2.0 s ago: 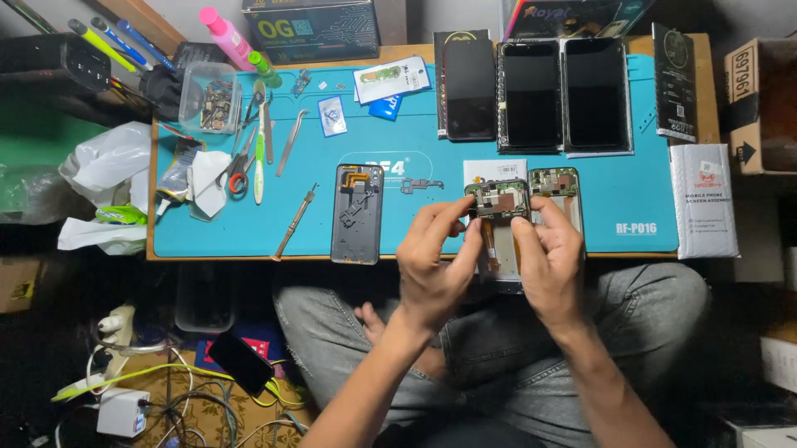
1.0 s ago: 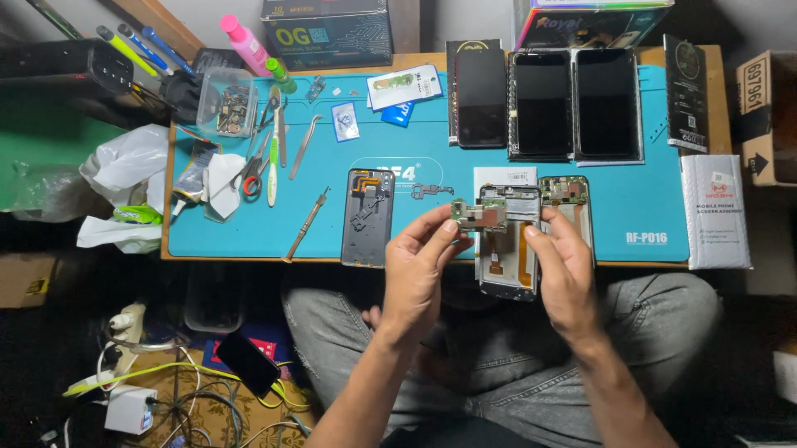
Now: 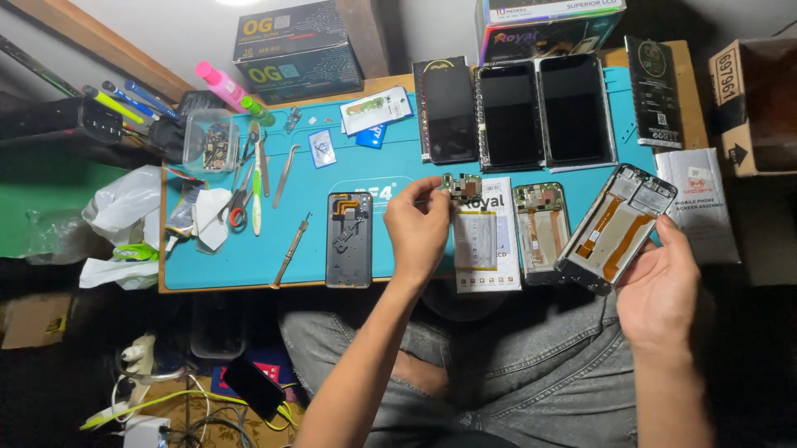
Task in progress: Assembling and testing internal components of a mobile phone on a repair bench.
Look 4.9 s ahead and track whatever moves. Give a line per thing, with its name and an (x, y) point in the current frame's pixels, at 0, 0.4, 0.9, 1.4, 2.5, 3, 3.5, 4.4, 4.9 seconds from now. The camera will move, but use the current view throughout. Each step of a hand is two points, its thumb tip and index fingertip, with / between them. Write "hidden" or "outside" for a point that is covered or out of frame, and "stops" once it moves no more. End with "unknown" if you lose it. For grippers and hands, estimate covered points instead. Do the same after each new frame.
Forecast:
phone screen frame with orange flex cables: (616, 229) (619, 235) (593, 252) (595, 255) (608, 256) (575, 251) (584, 248) (437, 246) (421, 255)
green phone motherboard: (461, 188) (475, 201) (444, 202) stops
green phone motherboard: (539, 197) (539, 197) (545, 197) hidden hidden hidden (537, 168) (424, 250) (411, 276)
left hand: (444, 193)/(443, 183) (495, 204)/(487, 177) (545, 216)/(547, 197) (559, 211)/(562, 191) (562, 213)/(566, 194) (557, 217)/(556, 197) (570, 175)/(572, 163) (396, 272)/(409, 274) (369, 275)/(376, 258)
right hand: (667, 227)/(636, 207) (659, 228)/(654, 225) (638, 235)/(603, 214) (653, 211)/(620, 212) (688, 232)/(644, 226) (649, 252)/(610, 236) (657, 241)/(610, 222) (426, 260)/(422, 266) (411, 288)/(412, 284)

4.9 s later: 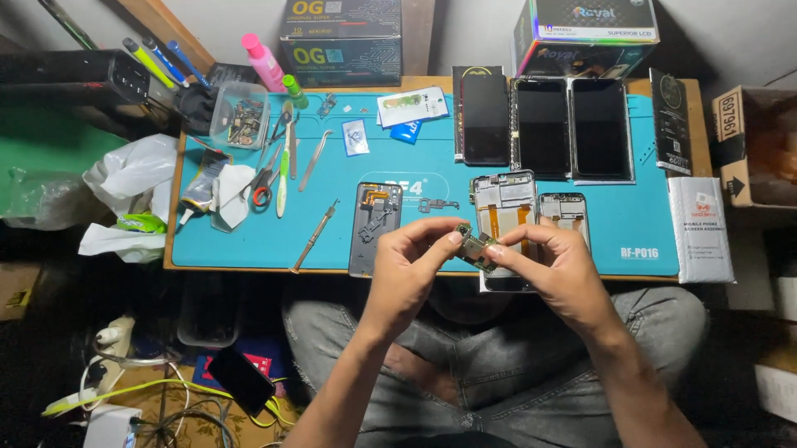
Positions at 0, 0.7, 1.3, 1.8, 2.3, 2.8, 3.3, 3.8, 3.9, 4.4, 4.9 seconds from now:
phone screen frame with orange flex cables: (506, 224) (505, 265) (503, 268) (506, 267) (508, 267) (509, 268) (511, 271) (506, 271) stops
green phone motherboard: (477, 249) (481, 220) (494, 217) (496, 220) (499, 222) (501, 223) (503, 224) (500, 227) (499, 228) (501, 231) (499, 235)
left hand: (463, 236)/(468, 221) (461, 223)/(461, 210) (473, 222)/(472, 210) (470, 222)/(472, 210) (469, 221)/(470, 204) (478, 226)/(475, 204) (477, 227)/(475, 207) (472, 227)/(468, 206) (469, 223)/(469, 206) (468, 226)/(478, 215) (469, 227)/(478, 226)
right hand: (493, 256)/(491, 253) (508, 275)/(521, 196) (506, 273)/(516, 196) (500, 269)/(511, 192) (506, 270)/(520, 194) (513, 270)/(528, 199) (515, 266)/(526, 201) (511, 272)/(524, 206) (512, 271)/(526, 205) (511, 278)/(529, 208) (508, 283)/(524, 213)

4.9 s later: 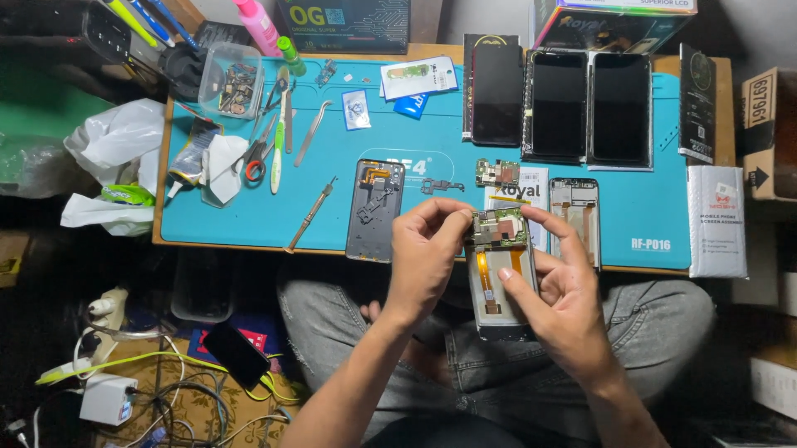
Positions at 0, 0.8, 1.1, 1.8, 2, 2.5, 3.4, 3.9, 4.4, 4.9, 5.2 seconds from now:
phone screen frame with orange flex cables: (502, 274) (508, 277) (516, 276) (519, 264) (518, 265) (517, 272) (517, 275) (515, 274) stops
green phone motherboard: (498, 228) (505, 233) (514, 233) (519, 223) (517, 224) (512, 228) (513, 229) (513, 230) (505, 224) stops
left hand: (466, 218)/(476, 217) (497, 232)/(495, 219) (500, 232)/(503, 220) (500, 259)/(500, 204) (496, 249)/(497, 207) (491, 243)/(494, 213) (493, 233)/(498, 216) (491, 234)/(497, 217) (497, 236)/(493, 214) stops
right hand: (506, 281)/(527, 206) (520, 265)/(541, 196) (524, 238)/(516, 225) (532, 226)/(525, 214) (533, 228)/(526, 217) (531, 234)/(524, 223) (508, 251)/(514, 220) (503, 251)/(513, 220) (500, 246)/(511, 215) (530, 241)/(518, 216) (532, 239)/(521, 212)

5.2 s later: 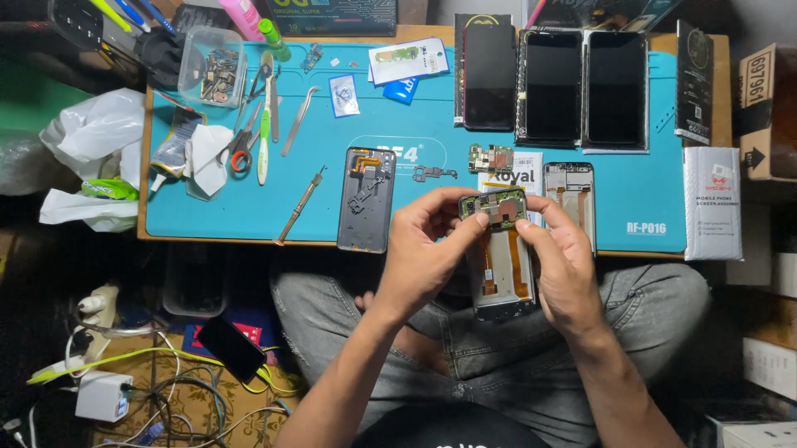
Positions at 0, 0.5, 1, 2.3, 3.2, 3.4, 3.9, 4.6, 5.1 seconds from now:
phone screen frame with orange flex cables: (501, 255) (500, 255) (496, 256) (511, 251) (562, 208) (613, 199) (602, 205) (552, 211) (518, 213)
green phone motherboard: (494, 209) (496, 209) (492, 211) (508, 206) (580, 166) (643, 161) (631, 165) (560, 169) (525, 171)
silver phone battery with yellow edge: hidden hidden hidden hidden (503, 212) (503, 212) (504, 206) (525, 223) (515, 224)
left hand: (488, 221)/(481, 197) (490, 222)/(483, 197) (485, 220)/(478, 196) (484, 226)/(486, 204) (455, 210)/(457, 189) (492, 219)/(470, 195) (517, 227)/(479, 170) (510, 214)/(505, 189) (503, 221)/(495, 202)
right hand: (520, 223)/(508, 195) (519, 226)/(507, 199) (534, 224)/(513, 195) (502, 223)/(514, 191) (586, 211)/(589, 165) (639, 213)/(644, 161) (624, 205)/(649, 158) (570, 219)/(576, 162) (525, 222)/(542, 167)

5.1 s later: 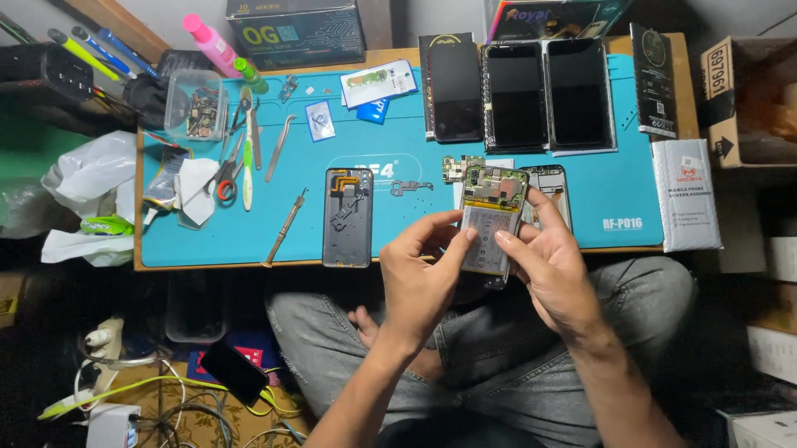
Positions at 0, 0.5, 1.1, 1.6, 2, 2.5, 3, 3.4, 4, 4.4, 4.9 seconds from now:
phone screen frame with orange flex cables: (492, 227) (497, 235) (508, 238) (503, 236) (487, 239) (470, 235) (470, 223) (474, 213) (448, 208) stops
green phone motherboard: (496, 187) (500, 196) (513, 200) (507, 197) (500, 193) (478, 182) hidden hidden hidden hidden hidden
silver phone battery with yellow edge: (487, 238) (493, 248) (504, 253) (500, 250) (487, 253) (473, 247) hidden hidden hidden hidden hidden
left hand: (474, 235)/(465, 217) (477, 241)/(469, 222) (490, 249)/(481, 226) (486, 244)/(478, 224) (455, 225)/(506, 221) (454, 228)/(488, 217) (491, 250)/(452, 181) (507, 241)/(453, 164) (482, 231)/(425, 162) stops
right hand: (498, 235)/(512, 182) (508, 229)/(523, 189) (531, 211)/(529, 192) (519, 213)/(523, 190) (504, 226)/(502, 196) (485, 233)/(469, 202) (506, 223)/(492, 190) (511, 210)/(503, 191) (483, 205)/(482, 189) (476, 209)/(479, 190) (471, 208)/(476, 185)

